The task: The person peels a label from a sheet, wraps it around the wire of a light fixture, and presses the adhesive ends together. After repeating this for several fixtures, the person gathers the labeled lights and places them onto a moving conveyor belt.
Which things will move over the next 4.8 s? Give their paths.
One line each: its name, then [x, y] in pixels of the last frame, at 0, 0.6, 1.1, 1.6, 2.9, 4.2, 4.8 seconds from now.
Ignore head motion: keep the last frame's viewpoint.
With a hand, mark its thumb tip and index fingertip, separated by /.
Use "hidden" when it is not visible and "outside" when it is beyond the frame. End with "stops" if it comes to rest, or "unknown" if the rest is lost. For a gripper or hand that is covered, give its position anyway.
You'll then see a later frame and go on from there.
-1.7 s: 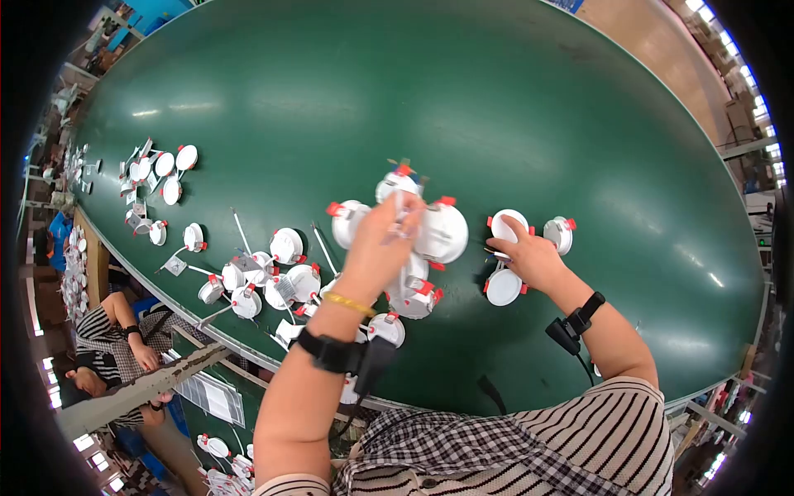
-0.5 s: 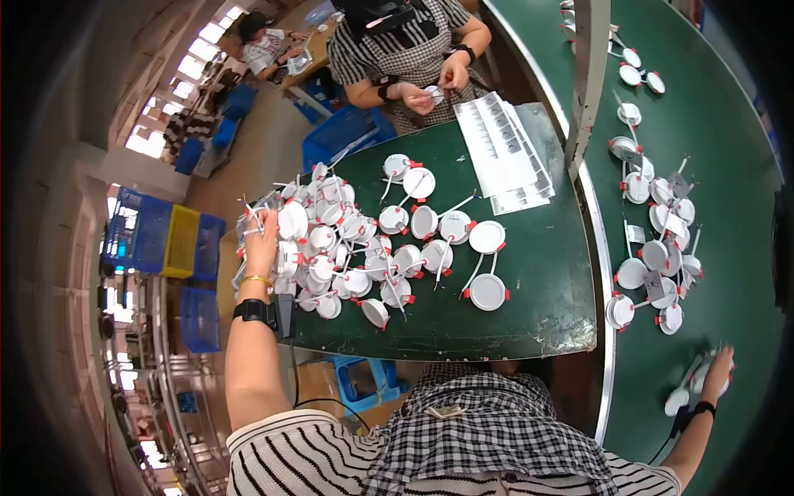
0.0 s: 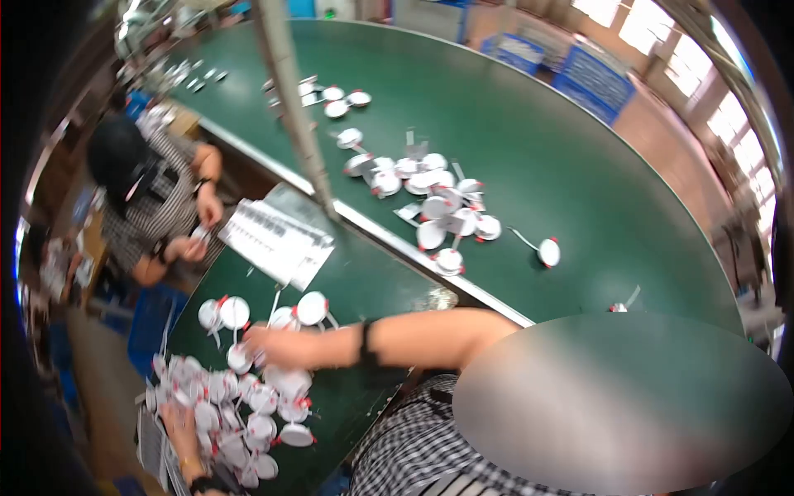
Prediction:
bunch of white downlights with wires: [548, 252] [548, 252] [558, 251] [523, 202] [519, 200] [565, 199] [548, 180]
white downlight with red clips: [448, 262] [448, 262] [487, 259] [475, 229] hidden hidden hidden
labeled white downlight with red clips: hidden hidden [490, 167] [490, 167] [475, 205] [444, 232] [444, 232]
left hand: [186, 414]/[178, 409] [224, 348]/[224, 345] [488, 260]/[487, 238] [490, 233]/[492, 217] [475, 210]/[466, 204] [470, 188]/[470, 181] [530, 193]/[537, 183]
right hand: [270, 364]/[247, 354] [427, 263]/[424, 257] [539, 241]/[537, 239] [494, 210]/[495, 205] [512, 196]/[509, 197] [568, 186]/[562, 190] [546, 167]/[540, 176]

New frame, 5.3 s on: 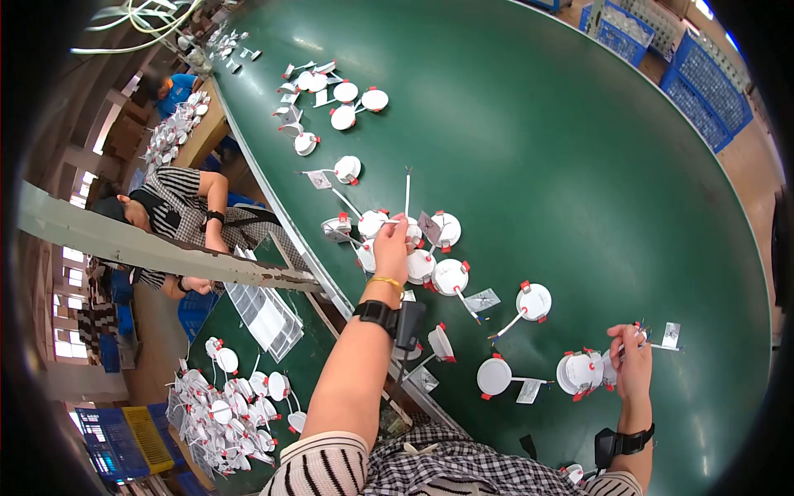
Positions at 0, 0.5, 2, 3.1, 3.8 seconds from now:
bunch of white downlights with wires: [586, 371] [573, 364] [569, 337] [576, 371] [331, 457]
pair of white downlights: [390, 228] [427, 179] hidden hidden hidden
pair of white downlights: [352, 242] [352, 242] [349, 213] [340, 268] [243, 455]
left hand: [403, 222]/[404, 215] [442, 203]/[442, 195] [351, 223]/[357, 200] [339, 266]/[341, 262] [256, 437]/[254, 430]
right hand: [629, 325]/[613, 334] [601, 340]/[594, 329] [598, 326]/[591, 331] [604, 367]/[598, 366] [330, 449]/[333, 444]

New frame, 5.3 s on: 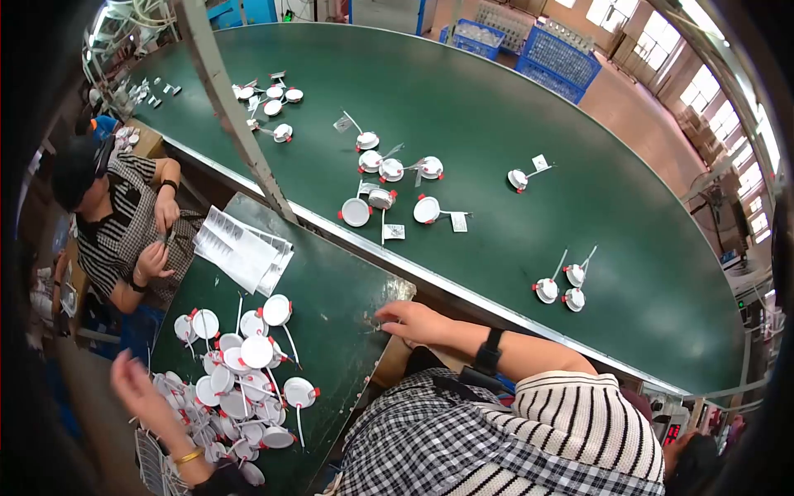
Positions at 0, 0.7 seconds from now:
left hand: [138, 368]/[127, 355] [369, 214]/[362, 191]
right hand: [384, 328]/[379, 314] [448, 220]/[443, 204]

